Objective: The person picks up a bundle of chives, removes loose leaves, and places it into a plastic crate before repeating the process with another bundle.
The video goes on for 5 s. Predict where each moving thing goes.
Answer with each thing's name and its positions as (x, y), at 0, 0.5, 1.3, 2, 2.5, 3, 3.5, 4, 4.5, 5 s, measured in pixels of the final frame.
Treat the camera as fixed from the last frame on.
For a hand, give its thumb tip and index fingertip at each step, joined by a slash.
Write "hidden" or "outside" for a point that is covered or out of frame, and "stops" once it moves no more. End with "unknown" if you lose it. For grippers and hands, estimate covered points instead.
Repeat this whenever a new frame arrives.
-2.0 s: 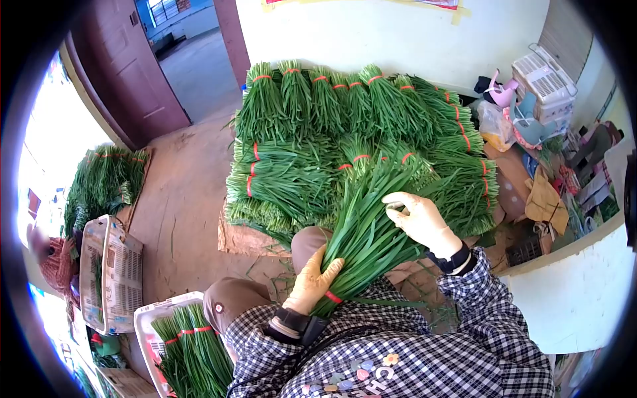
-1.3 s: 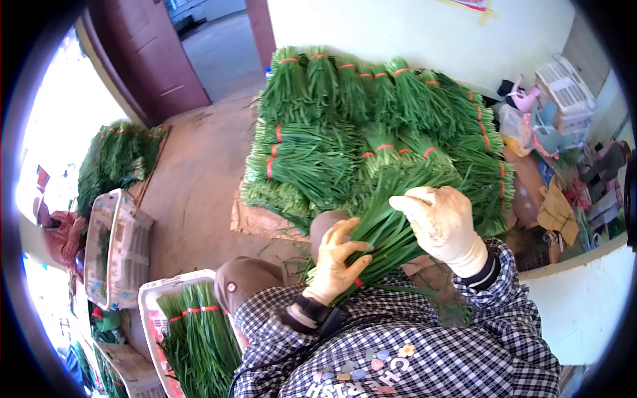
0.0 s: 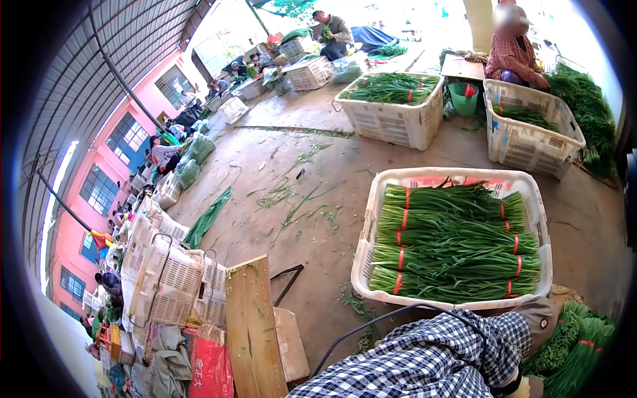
chive bundle with red band: hidden hidden hidden hidden (597, 285) (475, 198) (476, 211) (487, 224) (481, 225) (483, 219)

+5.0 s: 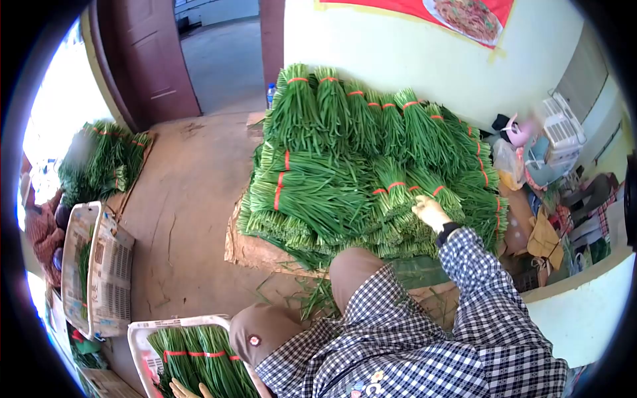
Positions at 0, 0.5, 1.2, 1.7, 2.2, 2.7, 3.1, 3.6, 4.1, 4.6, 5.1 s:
chive bundle with red band: (392, 177) (393, 174) (350, 211) (267, 277) (264, 271) (268, 262) (294, 262) (280, 274) stops
left hand: (201, 382)/(173, 378) (261, 348)/(238, 330) (359, 281)/(344, 253) (288, 287)/(293, 271) (299, 289)/(290, 271) (312, 296)/(300, 276) (329, 311)/(323, 282) (287, 299)/(293, 278) stops
right hand: (410, 205)/(415, 197) (390, 189)/(410, 177) (387, 287)/(386, 236) (307, 300)/(287, 285) (270, 279)/(267, 272) (319, 314)/(318, 315) (327, 274)/(319, 237) (296, 252)/(295, 228) (300, 240)/(304, 207) (297, 285)/(285, 274) (293, 282)/(302, 268)

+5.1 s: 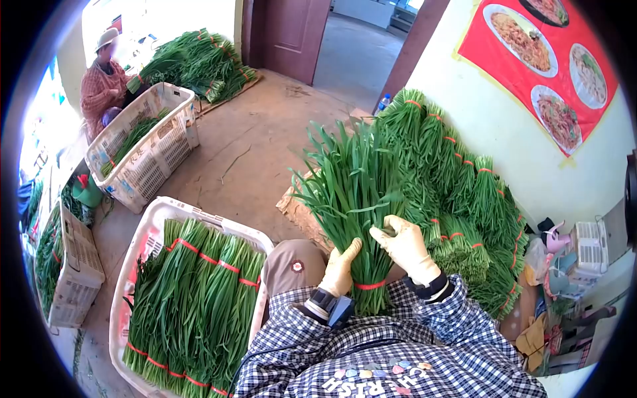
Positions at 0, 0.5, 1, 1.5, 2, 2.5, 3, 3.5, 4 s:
left hand: (357, 238)/(363, 230) (356, 237)/(362, 230) (355, 236)/(360, 227) (357, 236)/(358, 228) (350, 236)/(351, 226) (360, 242)/(357, 229) (353, 238)/(352, 228) (350, 239)/(345, 228) (350, 237)/(346, 227)
right hand: (372, 230)/(381, 225) (383, 221)/(384, 221) (361, 264)/(386, 211) (377, 246)/(370, 227) (388, 215)/(387, 208) (364, 227)/(383, 198) (381, 218)/(380, 209) (403, 213)/(399, 195) (371, 216)/(368, 197)

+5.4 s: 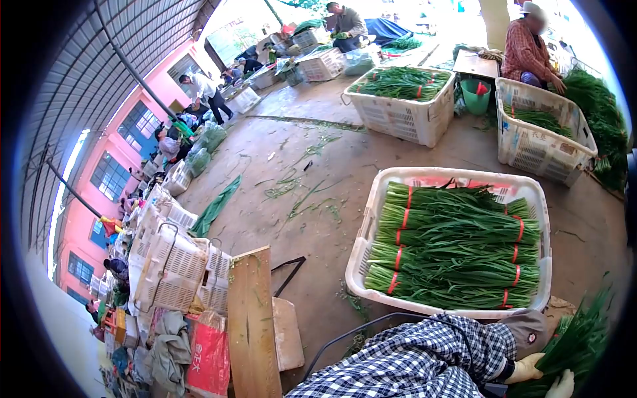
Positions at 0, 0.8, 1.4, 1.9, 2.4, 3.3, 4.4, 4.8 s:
chive bundle with red band: (572, 353) (592, 324) (593, 249) (479, 135) (498, 184) (510, 201) hidden hidden
left hand: (540, 376)/(552, 357) (570, 352)/(578, 338) (514, 240)/(518, 226) (519, 291)/(526, 278) (513, 229)/(522, 208) (493, 223)/(500, 200) unknown
right hand: (557, 377)/(565, 371) (537, 381)/(557, 370) (588, 306)/(614, 276) (485, 138)/(477, 120) (519, 199)/(512, 189) (515, 218)/(515, 206) unknown

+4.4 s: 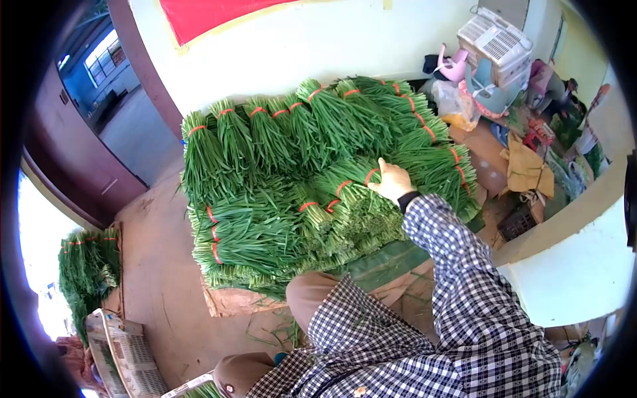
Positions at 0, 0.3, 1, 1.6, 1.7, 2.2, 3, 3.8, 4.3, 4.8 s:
chive bundle with red band: (364, 171) (367, 170) (333, 236) (215, 342) (213, 342) (217, 340) (228, 330) (206, 341) stops

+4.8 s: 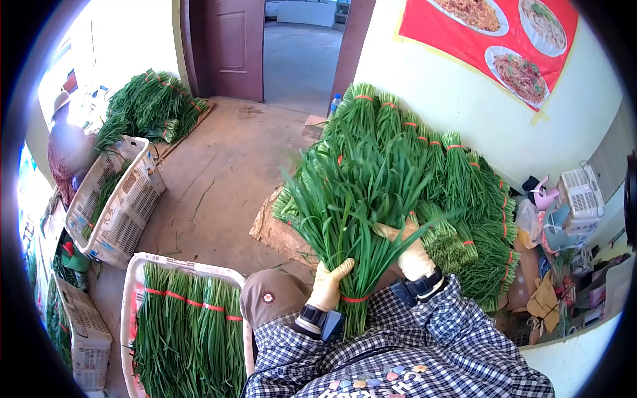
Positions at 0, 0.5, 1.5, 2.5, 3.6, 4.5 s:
chive bundle with red band: (355, 234) (379, 233) (418, 269) (421, 269) (418, 270) (412, 273)
left hand: (350, 257)/(349, 245) (365, 256)/(362, 244) (402, 268)/(408, 259) (406, 285)/(407, 261) (407, 286)/(406, 260) (409, 289)/(409, 266)
right hand: (376, 223)/(375, 207) (409, 239)/(408, 228) (422, 299)/(418, 288) (467, 274)/(468, 269) (452, 270)/(447, 272) (448, 253)/(446, 251)

